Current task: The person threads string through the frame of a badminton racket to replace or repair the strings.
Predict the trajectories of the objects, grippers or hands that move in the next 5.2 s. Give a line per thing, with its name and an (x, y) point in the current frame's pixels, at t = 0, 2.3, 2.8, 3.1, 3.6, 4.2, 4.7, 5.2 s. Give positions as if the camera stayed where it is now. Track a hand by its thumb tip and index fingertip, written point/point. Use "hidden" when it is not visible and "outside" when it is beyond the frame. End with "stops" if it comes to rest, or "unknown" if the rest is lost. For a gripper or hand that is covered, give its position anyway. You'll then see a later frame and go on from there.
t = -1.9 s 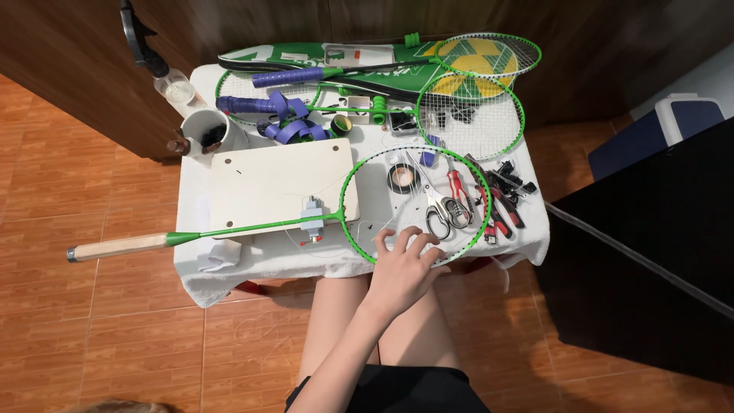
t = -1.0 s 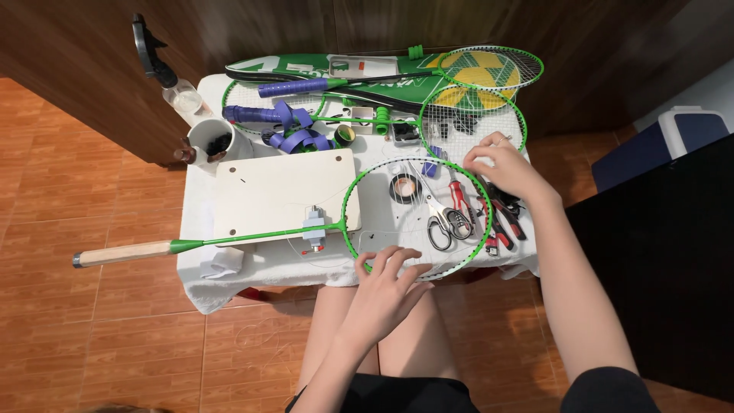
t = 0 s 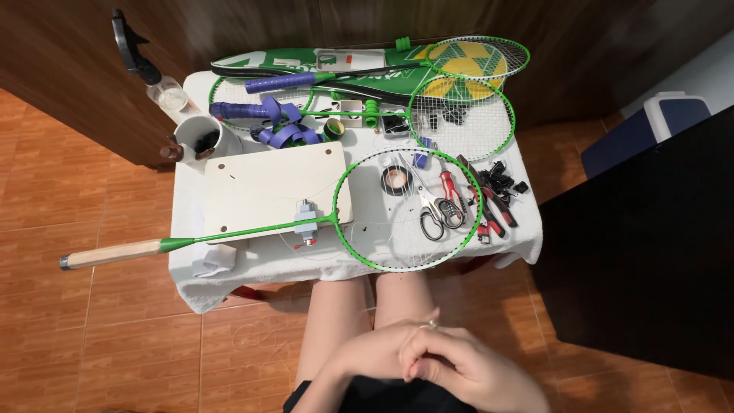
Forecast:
white racket string: (408, 229) hidden (532, 283) (418, 265) (415, 278) (416, 278) (413, 281) (439, 309)
left hand: (434, 385)/(453, 350) (353, 204)/(345, 177) (362, 212)/(356, 190) (403, 285)/(399, 262) (380, 278)/(390, 265) stops

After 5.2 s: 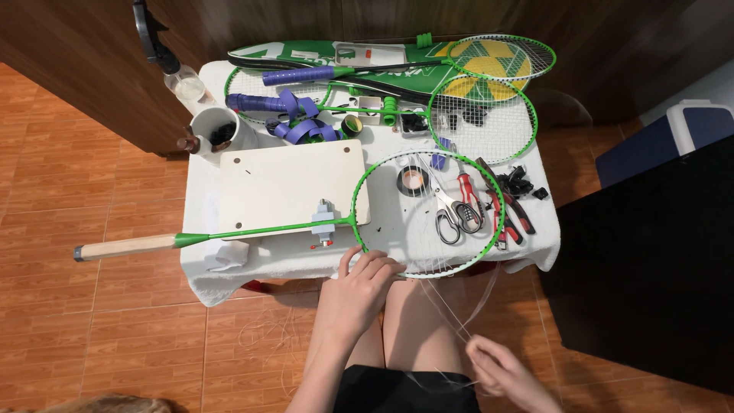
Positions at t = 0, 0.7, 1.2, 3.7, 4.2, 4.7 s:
white racket string: (445, 310) (475, 307) (483, 319) hidden hidden (489, 310)
left hand: (384, 279)/(396, 265) (391, 275)/(398, 265) (392, 273)/(396, 266) (391, 277)/(402, 266) (394, 281)/(402, 269) (406, 287)/(425, 274)
right hand: (479, 348)/(481, 359) (538, 342)/(530, 343) (585, 356)/(572, 378) unknown

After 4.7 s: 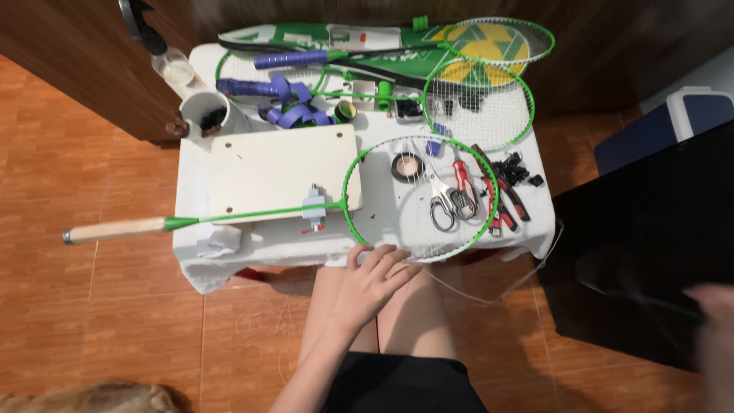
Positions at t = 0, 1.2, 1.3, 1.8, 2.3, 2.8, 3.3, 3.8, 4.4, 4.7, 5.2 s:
white racket string: (482, 301) (408, 281) (408, 281) (410, 274) (413, 275) (413, 275) (412, 274) (418, 285) stops
left hand: (398, 276)/(417, 264) (313, 207)/(312, 185) (346, 181)/(343, 165) (347, 176)/(345, 174) (348, 178)/(347, 176) (351, 177)/(350, 179) (349, 177)/(349, 179) (318, 183)/(316, 133) (216, 328)/(235, 331) (262, 320)/(272, 324) (349, 308)/(350, 290)
right hand: (690, 301)/(667, 296) (448, 157)/(455, 162) (410, 129)/(405, 125) (413, 137)/(412, 134) (420, 139)/(420, 133) (412, 137)/(419, 134) (431, 98)/(432, 103) (422, 123)/(411, 150) (421, 202)/(422, 174) (425, 201)/(419, 185) (470, 208)/(465, 203)

